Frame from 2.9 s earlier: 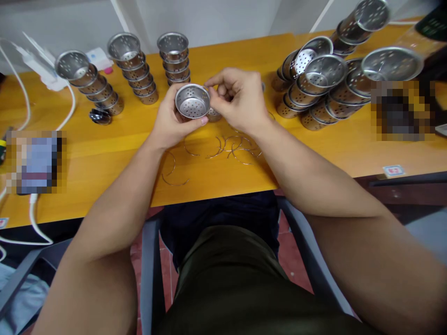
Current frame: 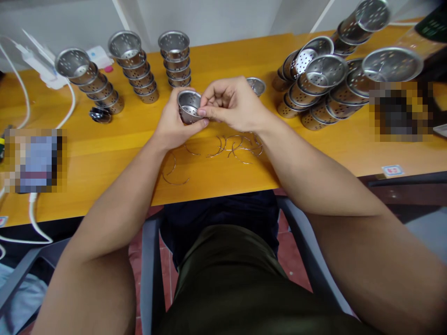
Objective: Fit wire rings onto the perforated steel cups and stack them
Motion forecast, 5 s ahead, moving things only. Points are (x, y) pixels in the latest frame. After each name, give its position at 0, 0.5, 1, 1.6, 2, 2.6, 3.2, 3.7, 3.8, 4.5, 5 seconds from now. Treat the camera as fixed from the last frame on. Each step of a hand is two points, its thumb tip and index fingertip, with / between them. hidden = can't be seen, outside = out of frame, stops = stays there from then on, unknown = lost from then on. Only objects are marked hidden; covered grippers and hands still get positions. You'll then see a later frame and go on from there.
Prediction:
perforated steel cup: (191, 106) (184, 101) (189, 102) (230, 63) (225, 88) stops
perforated steel cup: (213, 112) (213, 112) (213, 112) (213, 112) (193, 105) (182, 94) (175, 92) (178, 92) (178, 92) (192, 96) (194, 101)
thin wire ring: (191, 152) (191, 152) (191, 152) (191, 152) (191, 152) (191, 152) (191, 152) (194, 146) (196, 138) (210, 86) (210, 94)
left hand: (207, 128)/(194, 93) (205, 116)/(187, 85) (207, 126)/(189, 84) (208, 137)/(203, 118) (202, 121)/(189, 93) (193, 109)/(178, 88) (193, 102)/(171, 81) (195, 102)/(175, 80) (195, 102)/(174, 80) (189, 90)/(201, 93) (191, 97)/(200, 102)
right hand: (189, 117)/(203, 109) (196, 107)/(197, 103) (193, 124)/(187, 81) (225, 85)/(233, 36) (219, 99)/(223, 74) (211, 107)/(204, 95) (204, 150)/(201, 152) (213, 151)/(211, 152) (211, 151)/(211, 151) (205, 116)/(200, 115) (210, 126)/(210, 121)

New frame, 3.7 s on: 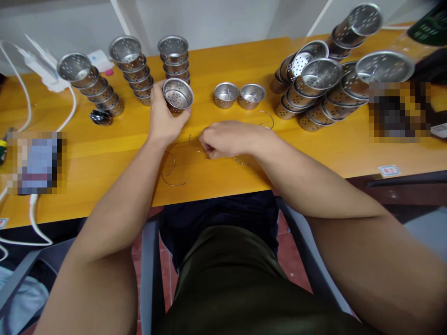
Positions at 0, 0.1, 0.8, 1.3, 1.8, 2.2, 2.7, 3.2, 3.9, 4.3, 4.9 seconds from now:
perforated steel cup: (177, 96) (177, 96) (190, 100) (192, 105) (194, 112) (190, 112) (194, 108) (182, 106) (187, 102) (184, 104) (188, 103)
thin wire ring: (193, 148) (195, 140) (208, 89) (208, 97) (210, 98) (211, 99) (209, 93) (206, 81) (204, 85) (200, 89) (205, 88)
left hand: (194, 105)/(174, 84) (194, 105)/(174, 83) (188, 93)/(200, 96) (190, 100)/(199, 104) (198, 116)/(202, 113) (201, 119)/(200, 105) (203, 134)/(198, 93) (208, 121)/(189, 93) (209, 121)/(190, 86) (204, 121)/(185, 89) (209, 118)/(191, 87)
right hand: (212, 153)/(210, 153) (210, 152)/(210, 153) (204, 119)/(199, 117) (209, 128)/(209, 123) (207, 128)/(210, 120) (203, 112)/(204, 108) (200, 104)/(204, 100) (200, 82)/(207, 87) (195, 87)/(200, 86) (195, 91)/(200, 93) (196, 93)/(202, 91)

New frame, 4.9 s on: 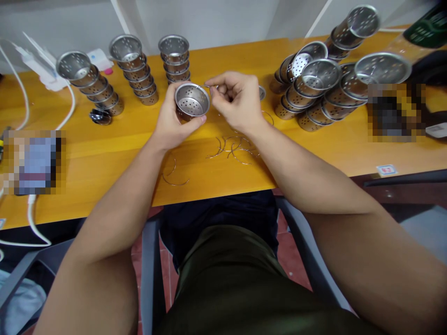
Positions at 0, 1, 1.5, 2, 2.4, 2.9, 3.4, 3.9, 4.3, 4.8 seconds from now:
perforated steel cup: (191, 101) (199, 109) (189, 109) (191, 111) (191, 110) (185, 104) (187, 103) (193, 105) (237, 65) (229, 84)
thin wire ring: (207, 87) (202, 98) (201, 104) (198, 108) (197, 110) (192, 103) hidden hidden hidden hidden
left hand: (210, 117)/(192, 86) (213, 143)/(199, 92) (203, 121)/(196, 103) (206, 129)/(196, 104) (206, 127)/(196, 103) (204, 118)/(188, 92) (204, 120)/(187, 90) (203, 134)/(190, 90) (200, 117)/(184, 87) (197, 114)/(180, 92)
right hand: (197, 92)/(203, 90) (197, 102)/(199, 102) (200, 107)/(202, 107) (194, 115)/(202, 108) (190, 116)/(200, 108) (193, 112)/(194, 112) (192, 123)/(192, 113) (190, 123)/(190, 92) (221, 81)/(236, 50) (221, 97)/(226, 76)

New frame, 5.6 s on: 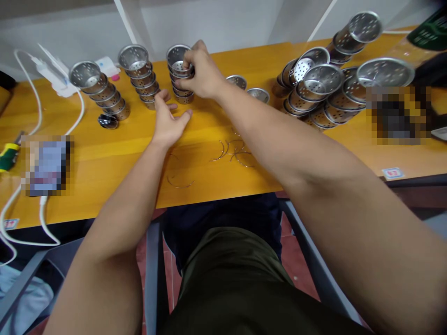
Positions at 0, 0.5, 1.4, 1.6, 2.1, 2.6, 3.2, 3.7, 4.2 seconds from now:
perforated steel cup: (180, 60) (194, 94) (197, 94) (199, 93) (225, 62) (210, 89) (217, 90) (203, 121) (204, 123)
perforated steel cup: (181, 74) (190, 109) (193, 108) (194, 107) (217, 76) (203, 100) (175, 99) stops
short stack of perforated steel cups: (184, 91) (188, 119) (192, 127) (193, 126) (188, 101) (192, 77) stops
left hand: (190, 111)/(168, 92) (208, 122)/(193, 99) (209, 121)/(197, 101) (210, 120)/(197, 99) (197, 115)/(170, 100) (210, 124)/(194, 93) (191, 114)/(177, 87) (195, 107)/(172, 87) (196, 109)/(170, 85)
right hand: (180, 88)/(183, 73) (183, 122)/(202, 112) (194, 117)/(207, 111) (195, 118)/(209, 110) (204, 87)/(226, 90) (194, 109)/(213, 102) (199, 109)/(205, 76) (199, 135)/(195, 114) (215, 157)/(213, 156)

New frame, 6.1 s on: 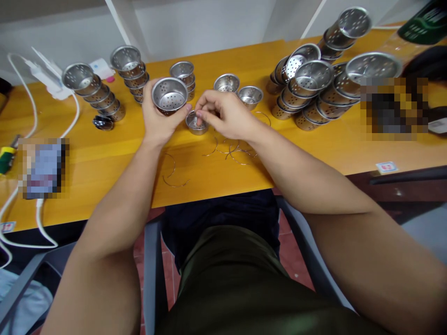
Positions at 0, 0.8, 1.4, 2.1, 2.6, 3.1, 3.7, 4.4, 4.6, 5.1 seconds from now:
perforated steel cup: (170, 96) (169, 92) (192, 110) (195, 113) (185, 112) (187, 112) (187, 111) (185, 107) (184, 106) (212, 78)
thin wire ring: (196, 112) (200, 96) (202, 97) (200, 101) (198, 109) (196, 113) (195, 115) (187, 111) hidden hidden
left hand: (193, 110)/(178, 84) (188, 108)/(164, 76) (209, 134)/(191, 96) (214, 137)/(196, 100) (203, 123)/(192, 106) (206, 128)/(190, 104) (205, 133)/(189, 101) (206, 122)/(185, 93) (206, 121)/(184, 91) (208, 134)/(189, 90)
right hand: (188, 114)/(194, 117) (192, 99)/(199, 99) (194, 101)/(197, 100) (191, 107)/(197, 105) (194, 115)/(200, 110) (192, 118)/(200, 112) (193, 121)/(198, 116) (196, 128)/(187, 118) (195, 129)/(184, 115) (209, 100)/(208, 50)

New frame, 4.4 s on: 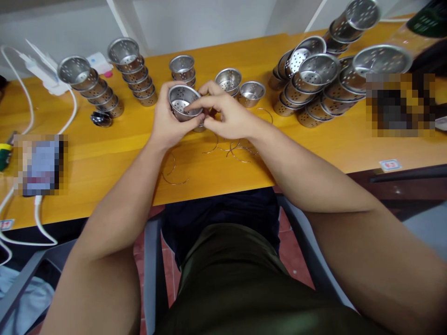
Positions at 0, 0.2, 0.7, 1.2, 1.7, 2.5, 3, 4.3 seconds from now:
perforated steel cup: (228, 80) (228, 80) (229, 78) (230, 77) (230, 76) (236, 69) stops
perforated steel cup: (199, 126) (199, 126) (199, 126) (185, 110) (182, 101) (182, 101) (186, 102) (185, 96)
perforated steel cup: (184, 102) (184, 102) (213, 72) (216, 100) (217, 106) (227, 99) stops
left hand: (207, 118)/(184, 88) (206, 117)/(184, 87) (209, 131)/(189, 85) (188, 129)/(181, 103) (194, 118)/(176, 95) (192, 117)/(177, 92) (198, 119)/(180, 93) (200, 114)/(178, 91)
right hand: (196, 124)/(187, 115) (195, 126)/(184, 112) (210, 96)/(208, 42) (213, 114)/(208, 89) (217, 117)/(216, 109) (224, 139)/(215, 139) (213, 148)/(211, 146) (209, 147)/(206, 146)

